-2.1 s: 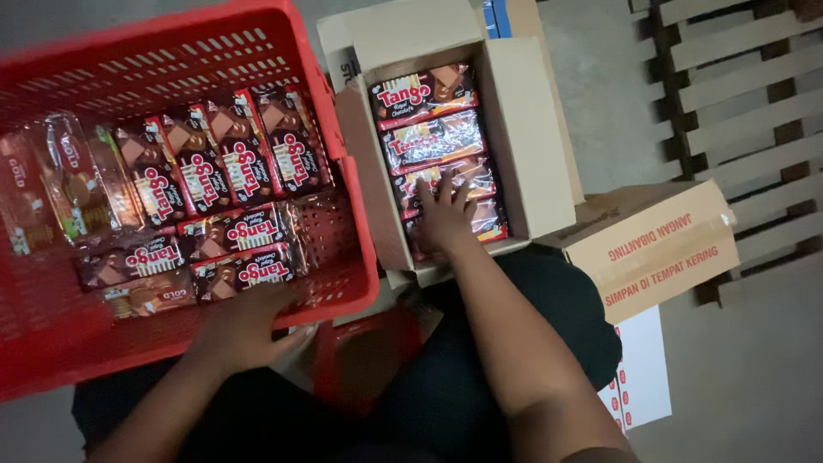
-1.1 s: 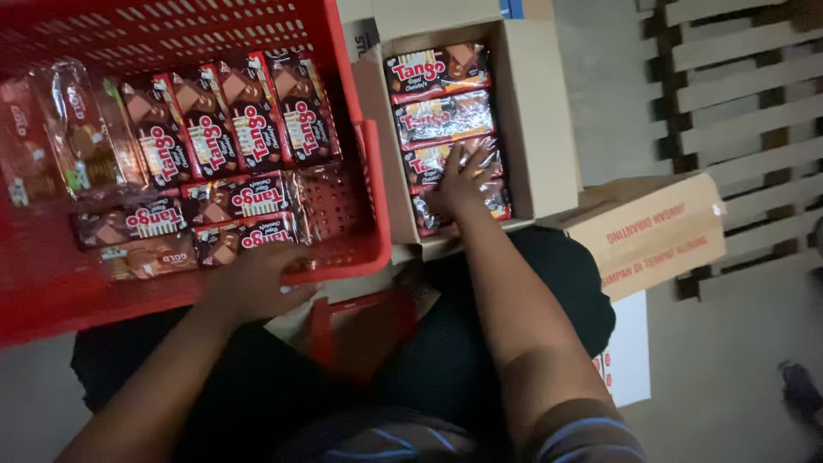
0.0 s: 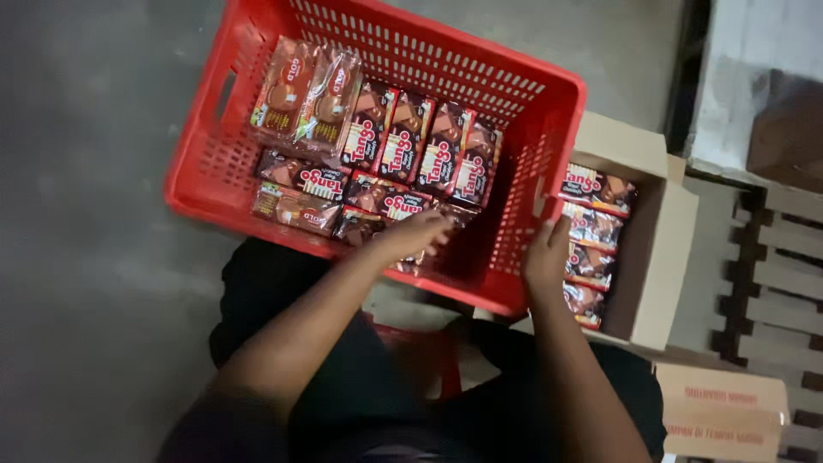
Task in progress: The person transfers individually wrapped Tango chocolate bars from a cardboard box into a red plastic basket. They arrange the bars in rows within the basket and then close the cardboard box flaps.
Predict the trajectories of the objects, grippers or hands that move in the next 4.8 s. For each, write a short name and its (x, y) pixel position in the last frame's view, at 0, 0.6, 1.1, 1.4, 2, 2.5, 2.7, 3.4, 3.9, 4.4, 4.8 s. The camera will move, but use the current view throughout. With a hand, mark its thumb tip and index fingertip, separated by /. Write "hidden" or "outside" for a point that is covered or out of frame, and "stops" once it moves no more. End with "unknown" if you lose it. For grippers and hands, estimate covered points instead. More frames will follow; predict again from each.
Tango chocolate wafer pack: (444, 148) (443, 148) (442, 140) (417, 142) (463, 310) (636, 286) (661, 250) (598, 189) stops
left hand: (453, 217)/(449, 229) (445, 183)/(414, 184) (432, 149)/(424, 159) (393, 168)/(386, 165) (430, 318)/(436, 295) (429, 318)/(439, 278) (387, 285)/(400, 251) (370, 286)/(387, 266) (363, 293)/(379, 269) (368, 285)/(383, 262) (386, 286)/(380, 266)
right hand: (553, 220)/(548, 219) (550, 217)/(543, 217) (549, 220)/(552, 209) (549, 218)/(554, 213) (503, 328)/(502, 304) (643, 317)/(646, 315) (666, 263)/(650, 267) (595, 202)/(598, 212) (584, 200)/(597, 202) (561, 210)/(586, 180) (557, 212)/(575, 190)

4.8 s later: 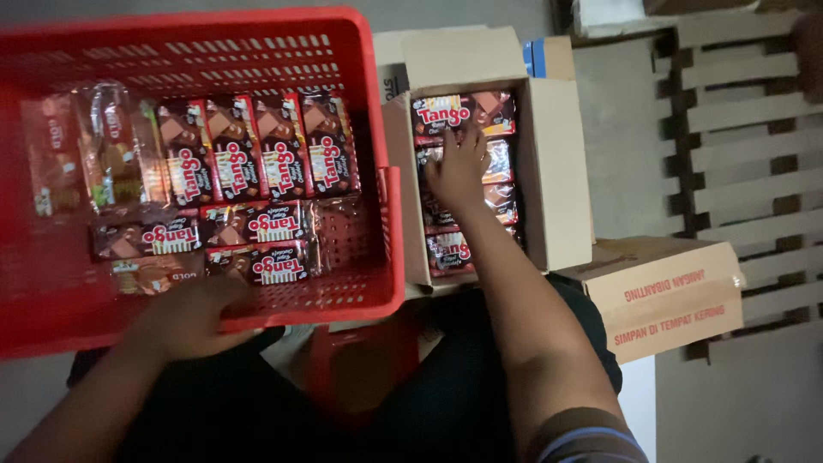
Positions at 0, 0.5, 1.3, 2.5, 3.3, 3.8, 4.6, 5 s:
Tango chocolate wafer pack: (328, 144) (328, 144) (328, 144) (226, 141) (393, 303) (501, 214) (473, 165) (474, 166)
left hand: (259, 332)/(249, 310) (270, 321)/(252, 295) (302, 157)/(318, 168) (216, 176)/(227, 179) (334, 345)/(336, 313) (278, 297)/(276, 287) (275, 294)/(276, 291) (276, 294)/(276, 296)
right hand: (433, 164)/(443, 132) (395, 167)/(396, 143) (388, 174)/(383, 168) (387, 168)/(387, 160) (416, 305)/(424, 313) (503, 230)/(504, 235) (467, 182)/(469, 192) (447, 203)/(477, 192)

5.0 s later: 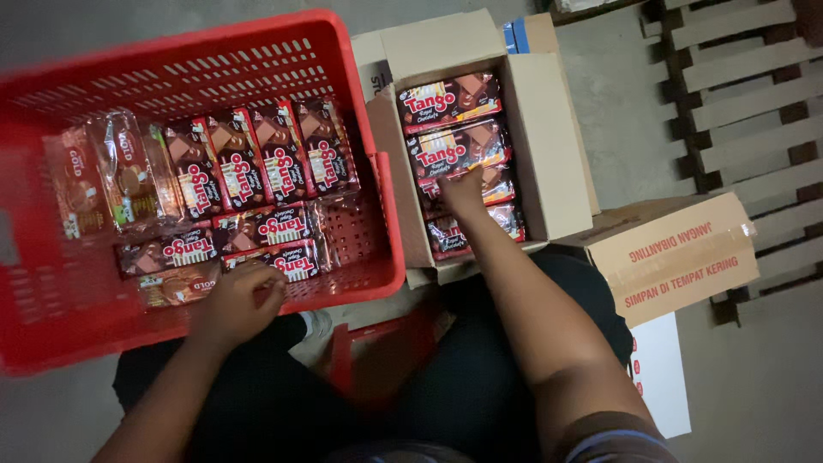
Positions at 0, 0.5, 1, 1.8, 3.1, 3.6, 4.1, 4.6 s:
Tango chocolate wafer pack: (279, 153) (279, 153) (279, 153) (279, 153) (289, 143) (295, 153) (253, 155) (284, 263)
left hand: (283, 285)/(283, 287) (280, 288)/(282, 288) (279, 284)/(282, 287) (278, 279)/(280, 281) (336, 195)/(296, 173) (338, 190)/(296, 176) (287, 180)/(256, 174) (289, 331)/(262, 287)
right hand: (438, 186)/(466, 172) (432, 191)/(440, 173) (440, 192)/(444, 156) (381, 204)/(374, 160) (394, 205)/(389, 174) (393, 205)/(387, 174) (383, 201)/(382, 173) (366, 233)/(367, 209)

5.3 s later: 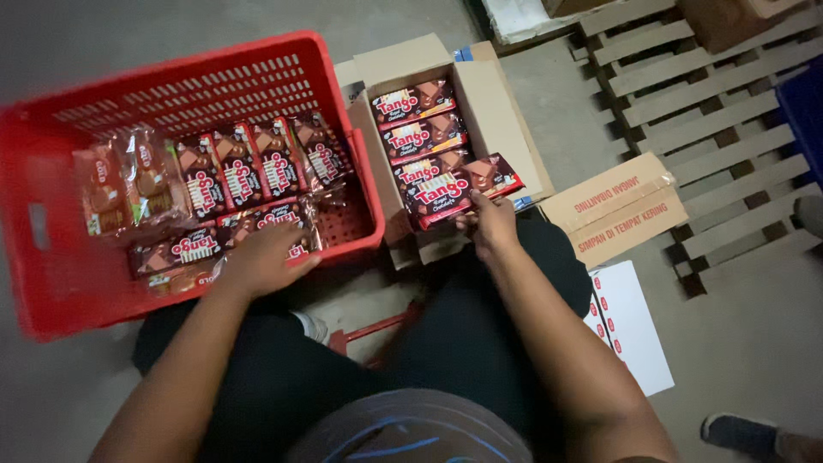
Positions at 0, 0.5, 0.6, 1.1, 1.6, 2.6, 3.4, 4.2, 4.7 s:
Tango chocolate wafer pack: (460, 189) (437, 174) (436, 173) stops
Tango chocolate wafer pack: (316, 149) (316, 149) (316, 149) (316, 149) (316, 149) (316, 149) (318, 150) (287, 144) (272, 186)
left hand: (319, 261)/(307, 239) (304, 275)/(289, 262) (305, 274)/(285, 261) (307, 274)/(286, 263) (308, 273)/(287, 263) (299, 216)/(305, 215) (323, 168)/(323, 186) (285, 141)/(281, 148) (223, 214)/(221, 217)
right hand: (473, 191)/(477, 199) (446, 186)/(452, 190) (445, 185)/(451, 189) (435, 189)/(459, 185) (417, 192)/(445, 169) (366, 174)/(371, 148) (356, 170)/(366, 153) (356, 172)/(366, 153) (355, 184)/(352, 154)

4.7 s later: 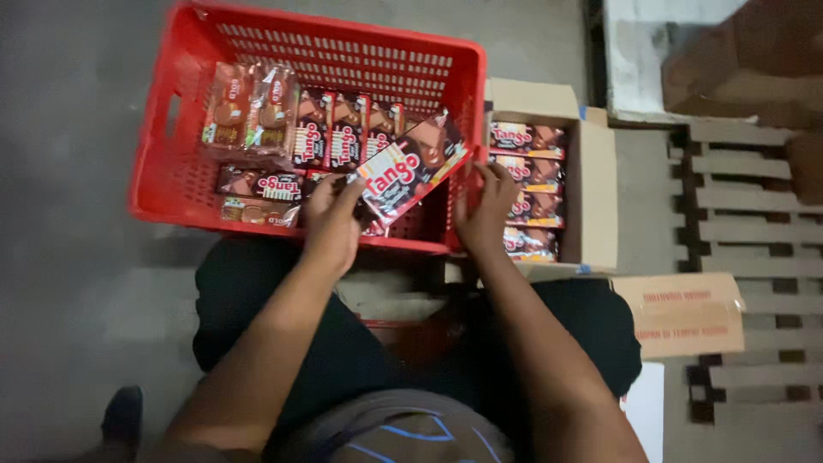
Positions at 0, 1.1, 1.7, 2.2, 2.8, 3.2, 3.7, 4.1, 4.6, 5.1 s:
Tango chocolate wafer pack: (410, 167) (553, 233) (531, 239) stops
left hand: (364, 175)/(357, 176) (418, 229)/(418, 214) (416, 228)/(420, 218) (416, 228)/(420, 218) (414, 225)/(419, 217) (413, 225)/(416, 220) (415, 226)/(419, 223) (415, 225)/(417, 224) (418, 223)/(414, 226) (405, 194)/(408, 197)
right hand: (464, 192)/(478, 166) (559, 229)/(586, 247) (530, 239)/(578, 252) (531, 240)/(544, 240) (527, 253)/(524, 215) (525, 248)/(523, 218) (527, 246)/(530, 207) (531, 219)/(527, 198) (484, 184)/(481, 174) (495, 188)/(495, 186)

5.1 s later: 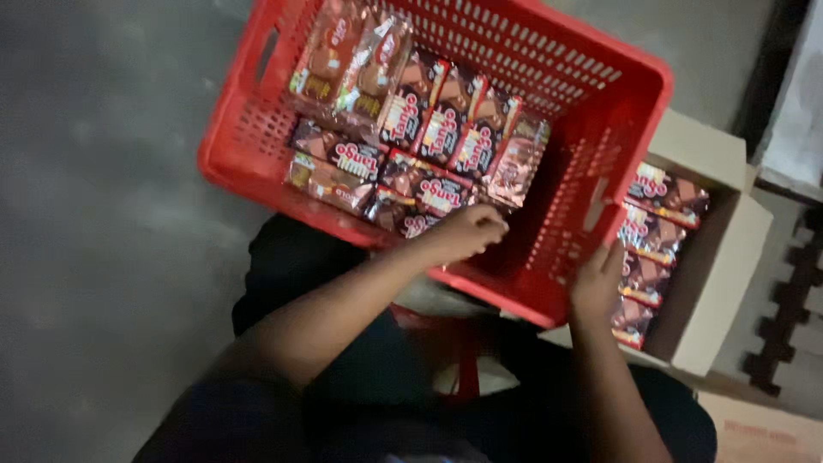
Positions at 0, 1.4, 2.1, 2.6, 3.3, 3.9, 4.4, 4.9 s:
Tango chocolate wafer pack: (449, 114) (455, 113) (454, 140) (577, 314) (682, 329) (660, 201) (670, 190) (674, 191)
left hand: (503, 228)/(502, 226) (439, 139)/(433, 148) (442, 160)/(426, 162) (523, 318)/(511, 299) (462, 294)/(452, 266) (451, 286)/(449, 257) (438, 290)/(434, 256) (451, 292)/(443, 263)
right hand: (604, 242)/(602, 237) (608, 254)/(600, 245) (602, 240)/(598, 235) (613, 343)/(625, 328) (692, 349)/(690, 353) (662, 227)/(659, 228) (669, 207)/(672, 221) (661, 208)/(657, 212)

